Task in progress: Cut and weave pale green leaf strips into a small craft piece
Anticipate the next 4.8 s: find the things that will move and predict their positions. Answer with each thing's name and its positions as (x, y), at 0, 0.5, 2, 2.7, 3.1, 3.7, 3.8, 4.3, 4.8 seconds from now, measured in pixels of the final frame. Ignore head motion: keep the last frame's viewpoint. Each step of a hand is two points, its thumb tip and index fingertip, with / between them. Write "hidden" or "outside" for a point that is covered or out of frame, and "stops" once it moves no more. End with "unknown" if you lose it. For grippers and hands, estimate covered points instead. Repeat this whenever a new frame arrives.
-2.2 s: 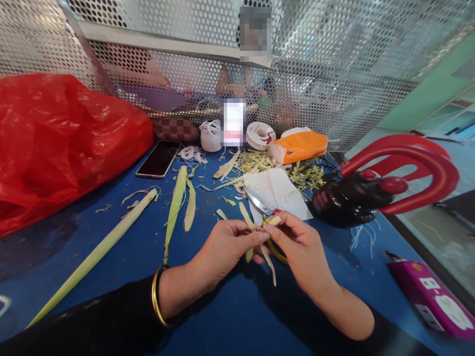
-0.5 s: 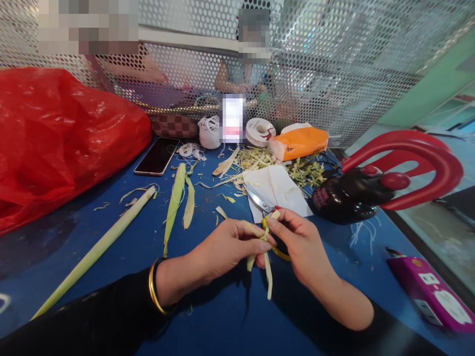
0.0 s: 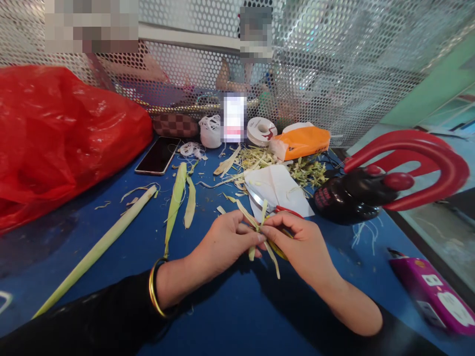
left hand: (267, 239)/(261, 230) (262, 230)/(270, 236) (267, 227)/(263, 226) (260, 216)/(258, 229) (271, 229)/(263, 229) (264, 235)/(266, 231) (265, 235)/(265, 230) (271, 229)/(265, 231) (263, 215)/(262, 226)

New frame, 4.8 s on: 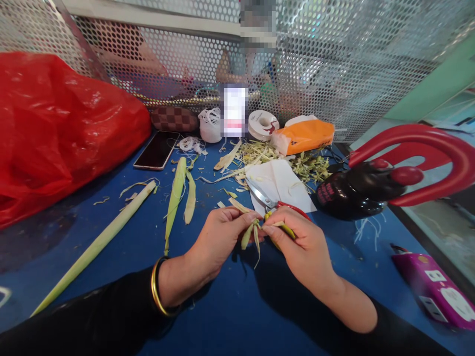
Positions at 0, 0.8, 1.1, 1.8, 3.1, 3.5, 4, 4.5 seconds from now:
pale green woven leaf piece: (255, 225) (261, 227) (267, 239) (253, 215) (255, 215) (255, 215) (256, 212) (259, 213)
left hand: (264, 211)/(263, 222) (273, 237)/(273, 242) (277, 247)/(278, 256) (249, 203)/(261, 206) (264, 216)/(257, 206) (262, 219)/(255, 210) (257, 207)/(258, 206) (264, 214)/(265, 207)
right hand: (266, 224)/(265, 236) (264, 222)/(259, 220) (265, 227)/(262, 235) (257, 228)/(266, 233) (261, 229)/(263, 230) (258, 236)/(257, 247) (277, 212)/(273, 216) (275, 215)/(269, 209)

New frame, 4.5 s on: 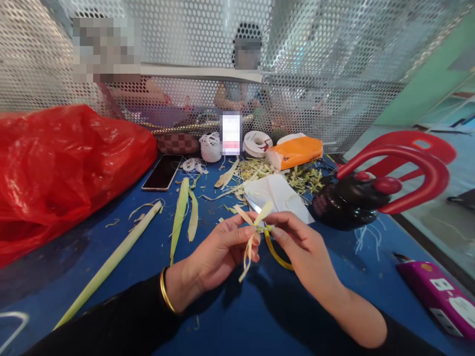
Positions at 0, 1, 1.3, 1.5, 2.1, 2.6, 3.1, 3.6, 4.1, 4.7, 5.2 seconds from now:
pale green woven leaf piece: (256, 227) (261, 237) (260, 240) (257, 238) (257, 239) (256, 232) (256, 233) (262, 248) (259, 238) (251, 235) (262, 243)
left hand: (260, 229)/(261, 221) (262, 237)/(264, 233) (265, 236)/(262, 241) (262, 233)/(259, 239) (260, 238)/(260, 242) (253, 221)/(264, 235) (258, 227)/(268, 233) (274, 251)/(272, 254) (265, 233)/(271, 242) (255, 228)/(256, 226) (271, 245)/(272, 249)
right hand: (272, 229)/(266, 223) (268, 233)/(268, 247) (268, 233)/(272, 246) (269, 230)/(271, 243) (262, 238)/(262, 250) (261, 233)/(259, 244) (262, 232)/(260, 238) (266, 235)/(265, 249) (274, 222)/(267, 229) (261, 239)/(272, 260) (270, 227)/(275, 240)

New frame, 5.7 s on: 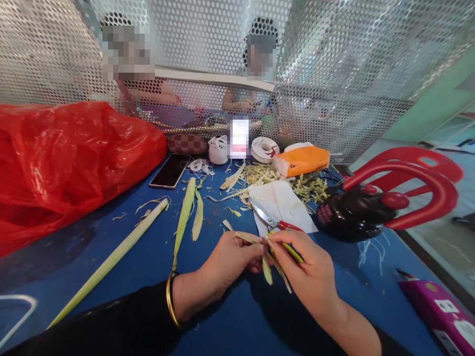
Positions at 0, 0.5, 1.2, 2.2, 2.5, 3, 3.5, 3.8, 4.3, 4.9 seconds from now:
pale green woven leaf piece: (266, 246) (264, 242) (267, 246) (262, 255) (264, 249) (255, 262) (251, 261) (252, 262) (260, 259) (258, 262)
left hand: (271, 249)/(275, 253) (267, 241)/(271, 247) (274, 251)/(280, 252) (273, 258)/(275, 267) (272, 258)/(284, 259) (266, 254)/(269, 255) (256, 259)/(261, 251) (257, 264)/(264, 258) (265, 272)/(267, 263) (264, 284)/(266, 263)
right hand: (275, 243)/(270, 245) (271, 246)/(264, 248) (271, 240)/(264, 234) (273, 255)/(264, 258) (277, 252)/(267, 254) (271, 272)/(256, 266) (264, 279)/(250, 275) (263, 278)/(253, 281) (264, 262)/(262, 271) (264, 262)/(266, 272)

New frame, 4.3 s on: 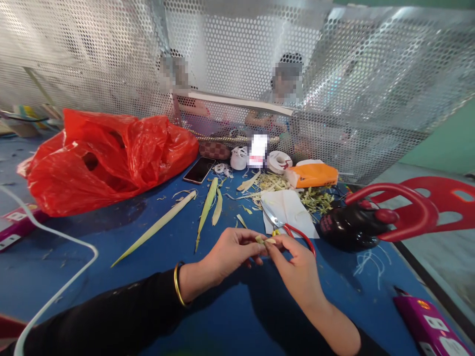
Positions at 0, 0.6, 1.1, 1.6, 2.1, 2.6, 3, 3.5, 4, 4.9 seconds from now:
left hand: (267, 248)/(270, 245) (265, 255)/(269, 245) (266, 242)/(268, 242) (264, 239)/(265, 242) (260, 241)/(261, 243) (262, 244)/(262, 247) (269, 247)/(270, 246) (271, 247)/(269, 230) (269, 248)/(272, 245) (264, 240)/(263, 237)

